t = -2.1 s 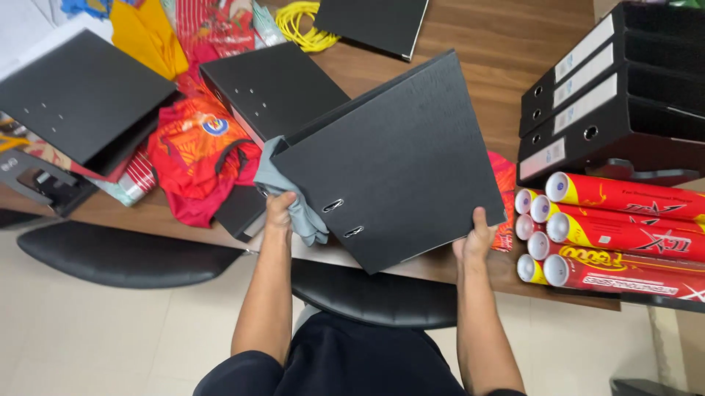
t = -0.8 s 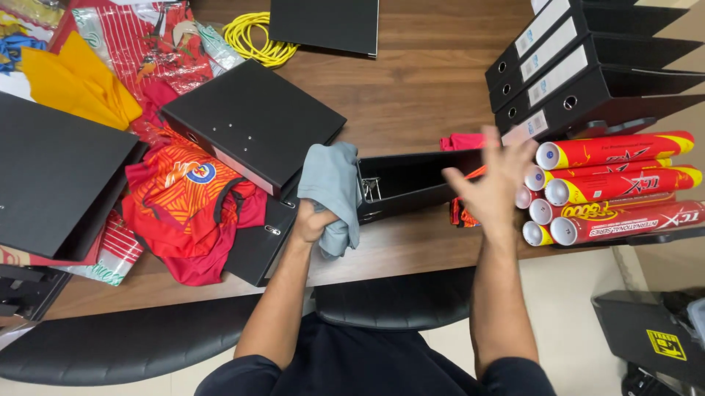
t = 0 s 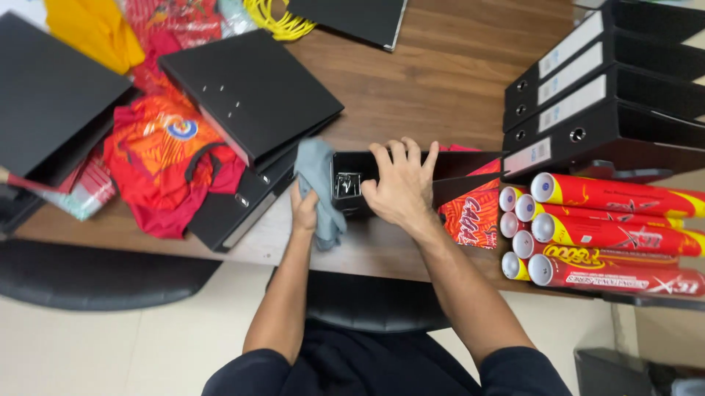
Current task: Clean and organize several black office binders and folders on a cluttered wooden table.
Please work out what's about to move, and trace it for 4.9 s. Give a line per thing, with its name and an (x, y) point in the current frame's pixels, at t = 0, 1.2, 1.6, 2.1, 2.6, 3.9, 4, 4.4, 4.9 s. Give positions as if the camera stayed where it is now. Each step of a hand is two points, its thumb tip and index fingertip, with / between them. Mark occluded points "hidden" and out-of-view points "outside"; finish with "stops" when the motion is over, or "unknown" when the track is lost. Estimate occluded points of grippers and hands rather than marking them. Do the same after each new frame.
black lever-arch binder: (413, 178) (415, 192) (401, 200) (401, 197) (382, 189) (432, 180) (429, 180) (432, 204) (430, 219)
grey-blue cloth: (317, 189) (329, 206) (334, 198) (331, 214) (310, 182) (419, 240) (418, 234) (355, 216) (441, 172)
left hand: (316, 186)/(317, 167) (326, 196)/(325, 182) (332, 194)/(339, 177) (331, 200)/(336, 193) (313, 199)/(323, 181) (454, 269)/(446, 243) (458, 250)/(448, 221) (380, 204)/(357, 185) (463, 174)/(450, 139)
right hand: (369, 183)/(375, 146) (379, 199)/(385, 174) (372, 181)/(384, 181) (376, 175)/(388, 181) (359, 166)/(365, 173) (489, 210)/(466, 198) (483, 213)/(459, 204) (462, 233)/(469, 201) (461, 238)/(465, 206)

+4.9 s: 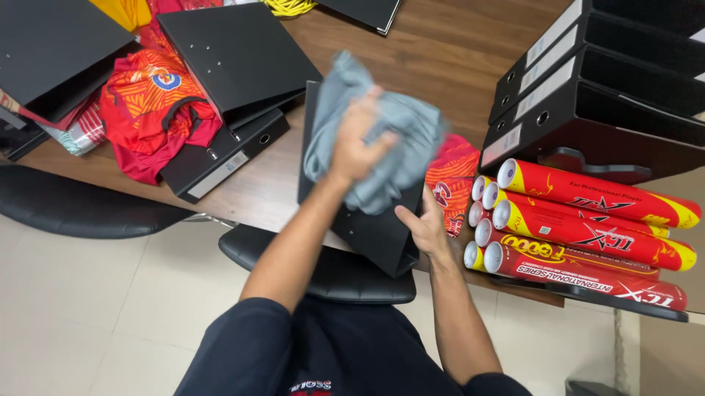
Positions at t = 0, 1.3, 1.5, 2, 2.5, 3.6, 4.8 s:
black lever-arch binder: (369, 187) (350, 150) (338, 166) (373, 167) (341, 164) (381, 176) (355, 160)
grey-blue cloth: (372, 134) (338, 182) (364, 148) (336, 193) (301, 180) (302, 182) (272, 180)
left hand: (394, 138)/(382, 101) (343, 202)/(348, 171) (370, 152)/(376, 122) (335, 222)/(352, 189) (302, 172)/(307, 154) (300, 192)/(306, 162) (308, 200)/(273, 156)
right hand: (397, 208)/(405, 178) (393, 194)/(401, 168) (362, 191)/(392, 171) (402, 198)/(408, 185) (356, 178)/(379, 160) (413, 175)/(423, 162) (442, 189)/(452, 175)

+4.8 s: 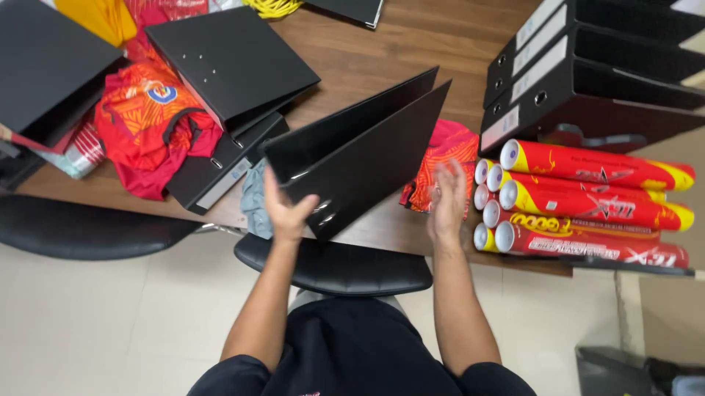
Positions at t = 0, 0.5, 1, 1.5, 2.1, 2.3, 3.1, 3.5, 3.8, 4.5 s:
black lever-arch binder: (358, 154) (286, 254) (366, 336) outside outside outside outside outside outside outside
left hand: (316, 198)/(276, 157) (218, 231)/(218, 191) (277, 263)/(292, 221) (489, 362)/(496, 317) outside outside outside outside outside outside
right hand: (443, 174)/(452, 160) (435, 234)/(422, 216) (451, 340)/(455, 296) outside outside outside outside outside outside outside

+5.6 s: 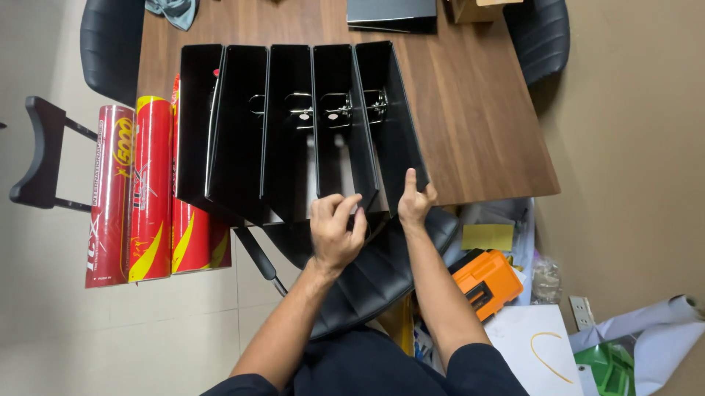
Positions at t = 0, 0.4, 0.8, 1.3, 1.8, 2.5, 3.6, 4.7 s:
black lever-arch binder: (388, 123) (387, 124) (391, 129) (458, 144) stops
left hand: (360, 209)/(358, 195) (357, 213)/(360, 206) (365, 224)/(368, 219) (367, 262)/(368, 262) (351, 344)/(355, 351) outside (4, 193)/(16, 191) (150, 19)/(159, 20)
right hand: (412, 170)/(414, 166) (400, 174)/(407, 162) (415, 192)/(436, 168) (439, 258)/(461, 242) (397, 385)/(406, 375) outside (14, 212)/(12, 207) (190, 65)/(190, 65)

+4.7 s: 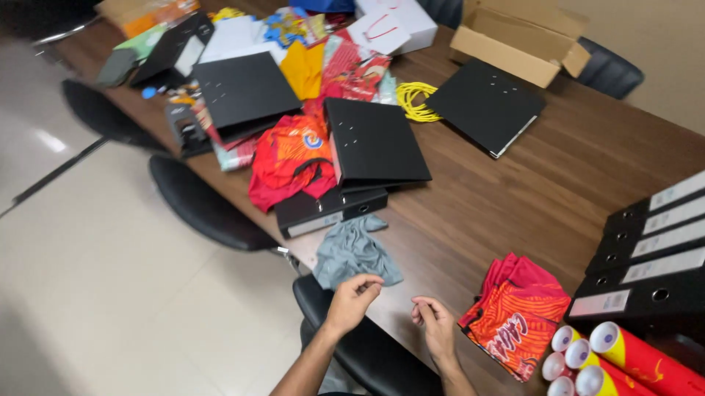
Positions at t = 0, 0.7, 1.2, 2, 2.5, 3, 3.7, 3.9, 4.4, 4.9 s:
grey-blue cloth: (355, 253) (355, 253) (355, 253) (355, 253) (355, 253) (365, 251) (376, 261) (405, 277) (399, 271) (440, 260)
black lever-arch binder: (377, 143) (380, 146) (390, 171) (424, 188) (482, 278) (472, 278) (422, 264) (414, 267) (442, 297) (456, 317)
left hand: (378, 289)/(382, 283) (338, 200)/(339, 187) (341, 178)/(338, 176) (413, 234)/(388, 198) (440, 326)/(441, 293) (374, 273)/(374, 235) (378, 268)/(392, 243) (416, 304)/(440, 263) (424, 284)/(420, 253) (471, 264)/(460, 237)
right hand: (422, 299)/(413, 297) (372, 182)/(367, 187) (388, 215)/(384, 215) (446, 278)/(448, 278) (554, 294)/(524, 275) (514, 291)/(529, 266) (451, 280)/(467, 263) (453, 301)/(462, 286) (487, 321)/(499, 298) (505, 346)/(517, 315)

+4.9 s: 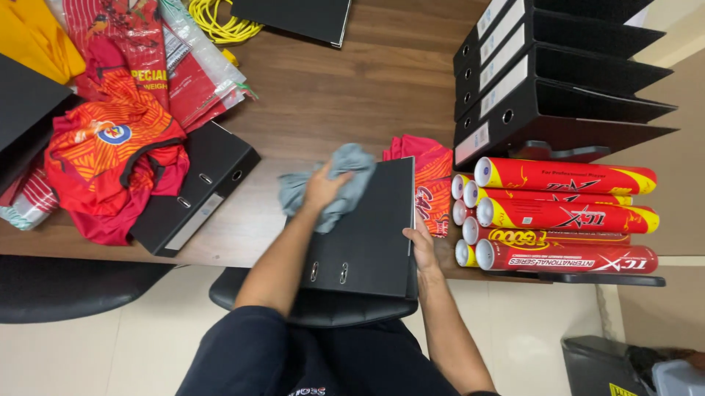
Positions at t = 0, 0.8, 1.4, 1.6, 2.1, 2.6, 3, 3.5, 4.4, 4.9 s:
grey-blue cloth: (327, 187) (376, 194) (320, 231) (351, 220) (349, 245) (282, 221) (272, 235) (325, 224) (295, 214) (344, 172)
black lever-arch binder: (363, 229) (355, 223) (342, 218) (326, 215) (314, 213) (316, 225) (329, 211) (349, 215) (362, 227) (330, 230)
left hand: (353, 176)/(334, 156) (397, 192)/(386, 163) (331, 243)/(326, 207) (361, 239)/(368, 191) (343, 272)/(363, 226) (285, 239)/(291, 200) (281, 245)/(278, 211) (343, 225)/(332, 195) (320, 199)/(309, 187) (363, 183)/(354, 141)
right hand: (406, 232)/(405, 201) (426, 210)/(404, 186) (397, 203)/(384, 187) (416, 215)/(398, 193) (394, 233)/(386, 211) (361, 227)/(361, 213) (374, 209)/(373, 195) (394, 203)/(389, 186) (403, 221)/(399, 195) (369, 215)/(366, 197)

